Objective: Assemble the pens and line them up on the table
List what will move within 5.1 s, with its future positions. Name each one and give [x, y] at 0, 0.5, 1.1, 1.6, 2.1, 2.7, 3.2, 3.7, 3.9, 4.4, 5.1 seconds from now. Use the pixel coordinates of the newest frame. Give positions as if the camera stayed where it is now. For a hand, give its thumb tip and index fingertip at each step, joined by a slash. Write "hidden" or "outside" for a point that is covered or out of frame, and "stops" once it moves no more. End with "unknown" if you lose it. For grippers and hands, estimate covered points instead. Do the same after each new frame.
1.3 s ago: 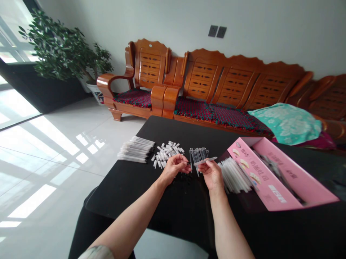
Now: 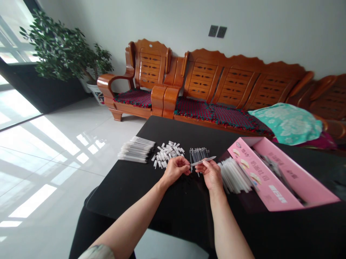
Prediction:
left hand: [192, 167]/[189, 166] [190, 164]/[188, 170] [190, 164]/[188, 171] [190, 164]/[187, 170] [190, 164]/[188, 170] [191, 166]/[188, 164] [190, 165]/[188, 163] [191, 168]/[189, 167] [176, 154]/[176, 154] [171, 154]/[172, 153] [174, 174]/[176, 170]

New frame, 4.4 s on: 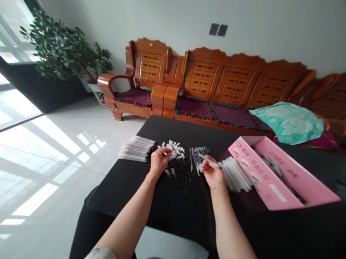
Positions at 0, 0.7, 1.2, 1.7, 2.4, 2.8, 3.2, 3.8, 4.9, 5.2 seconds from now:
translucent pen barrel: [209, 161] [209, 159] [209, 159] [204, 162] [199, 163] [198, 163] [199, 163] [174, 145] [133, 152] hidden
white pen cap: [174, 172] [174, 172] [173, 167] [181, 161] [184, 165] [184, 163] [187, 165] [161, 146] [121, 151] hidden
left hand: [171, 153]/[172, 152] [174, 173]/[176, 169] [178, 170]/[178, 169] [182, 163]/[182, 162] [185, 166]/[185, 165] [185, 164]/[183, 169] [189, 166]/[188, 168] [160, 144]/[163, 146] [118, 148]/[120, 150] [123, 145]/[124, 143]
right hand: [210, 162]/[208, 157] [210, 160]/[208, 157] [210, 160]/[207, 157] [207, 161]/[203, 160] [200, 162]/[197, 162] [201, 162]/[197, 161] [203, 161]/[200, 162] [206, 159]/[200, 156] [215, 159]/[210, 157] unknown

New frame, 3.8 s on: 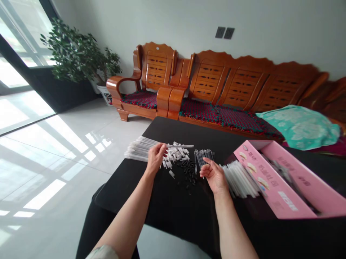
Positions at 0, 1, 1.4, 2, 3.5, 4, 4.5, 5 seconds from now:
translucent pen barrel: [179, 147] [139, 153] hidden hidden hidden hidden hidden hidden
translucent pen barrel: hidden hidden hidden [219, 170] [215, 164] [221, 162] [221, 163] [213, 164]
white pen cap: [166, 147] [128, 151] hidden hidden hidden hidden hidden hidden
left hand: [165, 145]/[168, 148] [124, 148]/[127, 150] [130, 145]/[131, 143] [170, 169]/[173, 170] [191, 157]/[191, 158] [188, 167]/[189, 168] [189, 169]/[190, 171] [191, 170]/[192, 171]
right hand: [211, 162]/[205, 159] [220, 162]/[215, 160] unknown

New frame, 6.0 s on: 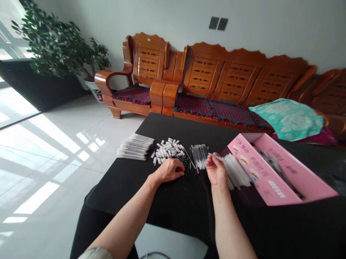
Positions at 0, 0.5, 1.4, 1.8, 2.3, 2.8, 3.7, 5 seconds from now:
translucent pen barrel: [217, 158] [213, 158] [201, 161] [193, 168] stops
small black pen tip: hidden [184, 162] [183, 156] [180, 154] [181, 157] stops
left hand: [183, 173]/[184, 172] [184, 166]/[184, 165] [183, 158]/[183, 158] [180, 155]/[180, 156] [181, 155]/[182, 157] [182, 156]/[182, 158] [183, 158]/[183, 158] [182, 157]/[179, 162]
right hand: [213, 157]/[215, 154] [209, 157]/[206, 155] [201, 160]/[196, 152] [193, 168]/[186, 165] [192, 169]/[185, 167] stops

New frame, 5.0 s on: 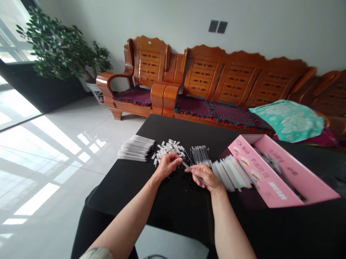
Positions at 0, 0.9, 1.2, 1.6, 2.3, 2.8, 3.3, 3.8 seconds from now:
translucent pen barrel: [193, 171] [193, 172] [201, 170] [209, 165] [203, 160] [197, 162] stops
white pen cap: hidden hidden [166, 174] [167, 175] [180, 165] [185, 166] [185, 165] [189, 168]
small black pen tip: [182, 161] [181, 161] [196, 156] [193, 158] [188, 162] hidden hidden hidden
left hand: [183, 158]/[180, 163] [183, 159]/[180, 164] [173, 155]/[173, 154] [166, 175]/[168, 175] [182, 165]/[181, 165] [185, 167]/[183, 167] [185, 166]/[184, 168] [187, 169]/[186, 172]
right hand: [192, 170]/[186, 170] [193, 170]/[186, 171] [200, 162]/[195, 163] [208, 159]/[206, 162] [203, 159]/[205, 158] [198, 161]/[198, 160] stops

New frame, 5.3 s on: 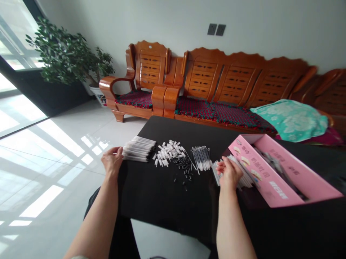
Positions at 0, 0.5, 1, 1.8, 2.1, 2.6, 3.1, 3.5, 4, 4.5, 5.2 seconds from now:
translucent pen barrel: [216, 175] [214, 174] [207, 158] [211, 156] [212, 156] [208, 158] stops
thin pen ink refill: [191, 160] [191, 160] [191, 160] [195, 162] [197, 163] [174, 150] [173, 149] [176, 152] [185, 156] hidden hidden
left hand: [122, 148]/[122, 149] [139, 142]/[141, 140] [184, 159]/[186, 161] [196, 166]/[194, 168] [197, 166]/[195, 167] [171, 148]/[170, 146] [172, 149]/[170, 148] [174, 150]/[175, 149] [182, 155]/[184, 155] [182, 156]/[181, 159] [179, 170]/[179, 169]
right hand: [224, 158]/[222, 158] [213, 170]/[215, 174] [207, 156]/[207, 159] [208, 157]/[210, 154] [210, 158]/[212, 155] [209, 158]/[207, 157] [207, 159]/[207, 158] [209, 158]/[208, 157] [206, 158]/[205, 157] [209, 157]/[206, 158] [210, 158]/[208, 158]

